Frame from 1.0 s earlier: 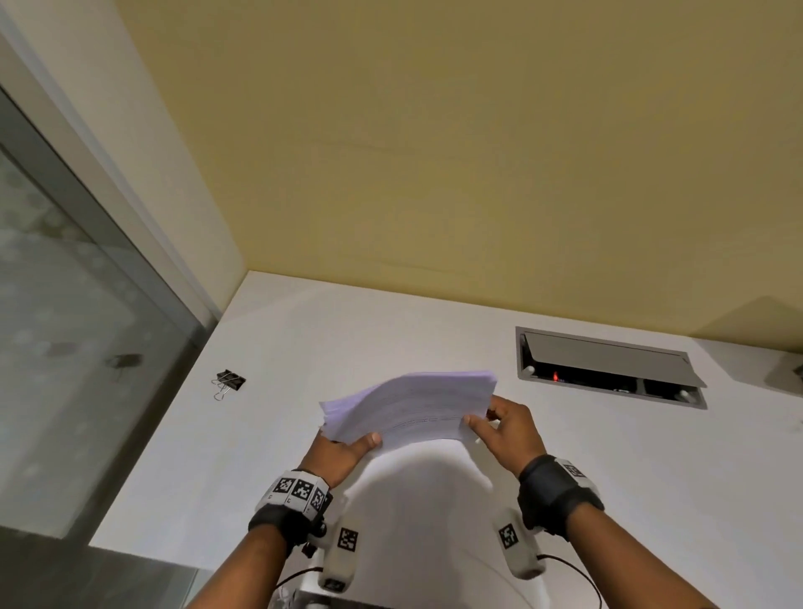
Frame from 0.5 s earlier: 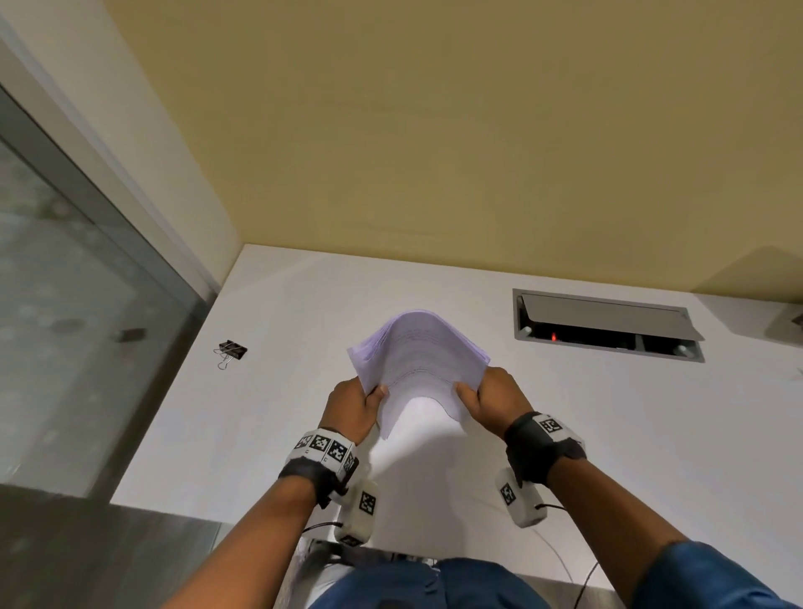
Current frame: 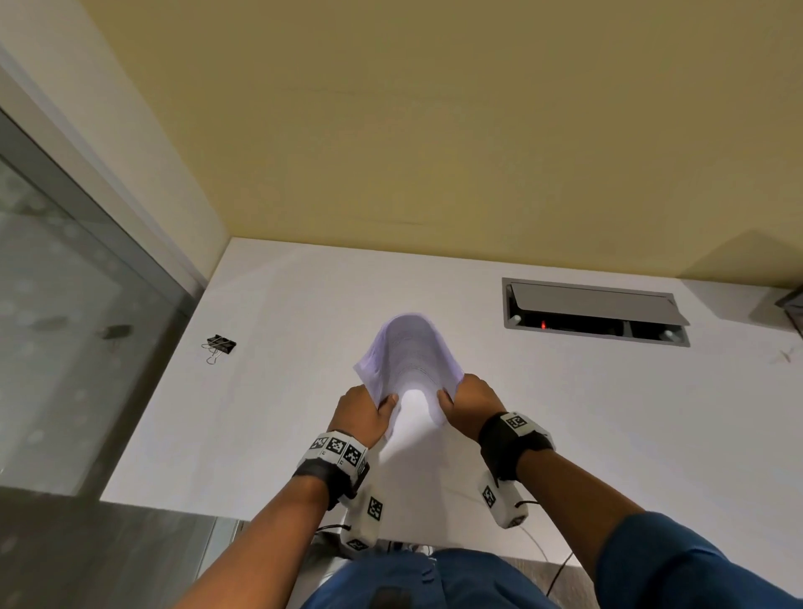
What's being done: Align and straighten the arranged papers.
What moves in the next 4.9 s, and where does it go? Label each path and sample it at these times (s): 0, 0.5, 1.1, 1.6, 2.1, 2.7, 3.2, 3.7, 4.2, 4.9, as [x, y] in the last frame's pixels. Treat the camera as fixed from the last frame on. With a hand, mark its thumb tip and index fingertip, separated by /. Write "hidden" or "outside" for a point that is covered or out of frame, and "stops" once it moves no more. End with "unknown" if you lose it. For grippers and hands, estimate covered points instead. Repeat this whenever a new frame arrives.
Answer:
stack of printed white papers: [410, 354] [390, 328] [407, 292] [430, 306] [425, 354] [420, 365] [420, 375] [427, 287] [392, 263] [388, 331]
left hand: [396, 395]/[378, 413] [378, 364]/[373, 374] [393, 332]/[396, 326] [330, 298]/[339, 283] [354, 364]/[357, 357] [350, 386]/[347, 383] [350, 397]/[342, 402] [357, 318]/[350, 321] [353, 301]/[356, 303] [341, 340]/[354, 334]
right hand: [445, 388]/[449, 387] [462, 358]/[490, 329] [468, 331]/[471, 305] [494, 332]/[495, 303] [489, 370]/[491, 347] [493, 379]/[489, 367] [494, 386]/[486, 384] [486, 341]/[484, 330] [462, 331]/[460, 323] [434, 329]/[425, 312]

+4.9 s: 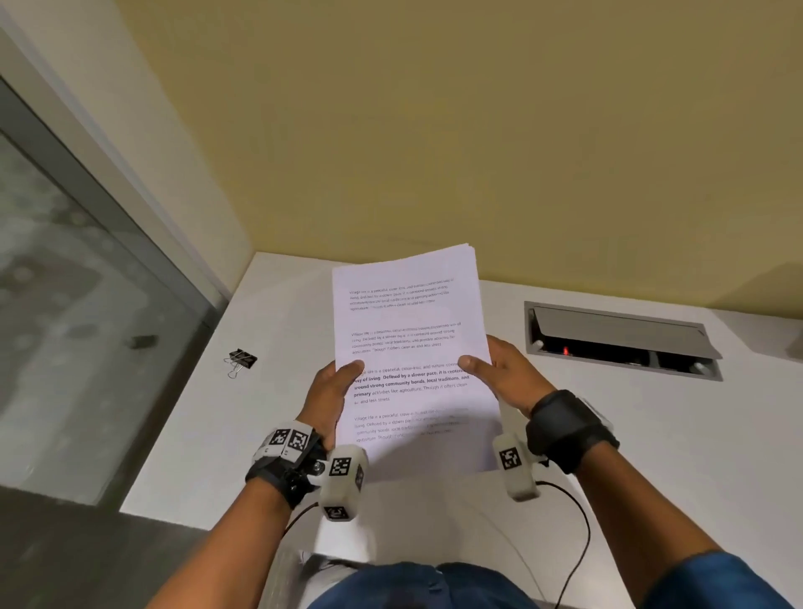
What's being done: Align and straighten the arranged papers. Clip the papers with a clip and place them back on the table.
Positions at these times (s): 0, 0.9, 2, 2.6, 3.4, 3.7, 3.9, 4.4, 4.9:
stack of printed white papers: [412, 358] [352, 383] [359, 383] [374, 385] [358, 410] [351, 412] [349, 417] [339, 377] [327, 343]
black binder clip: [242, 359] [242, 359] [243, 340] [262, 337] [279, 358] [276, 373] [277, 372] [301, 289] [299, 245]
left hand: [364, 365]/[377, 359] [293, 377]/[301, 384] [232, 347]/[237, 356] [252, 347]/[257, 344] [259, 360]/[268, 350] [259, 376]/[266, 365] [262, 381]/[266, 367] [269, 351]/[280, 345] [269, 336]/[280, 327]
right hand: [459, 358]/[449, 339] [373, 378]/[376, 371] [368, 373]/[392, 373] [395, 380]/[401, 369] [379, 389]/[387, 385] [374, 389]/[378, 385] [375, 394]/[380, 392] [358, 371]/[374, 361] [371, 353]/[370, 337]

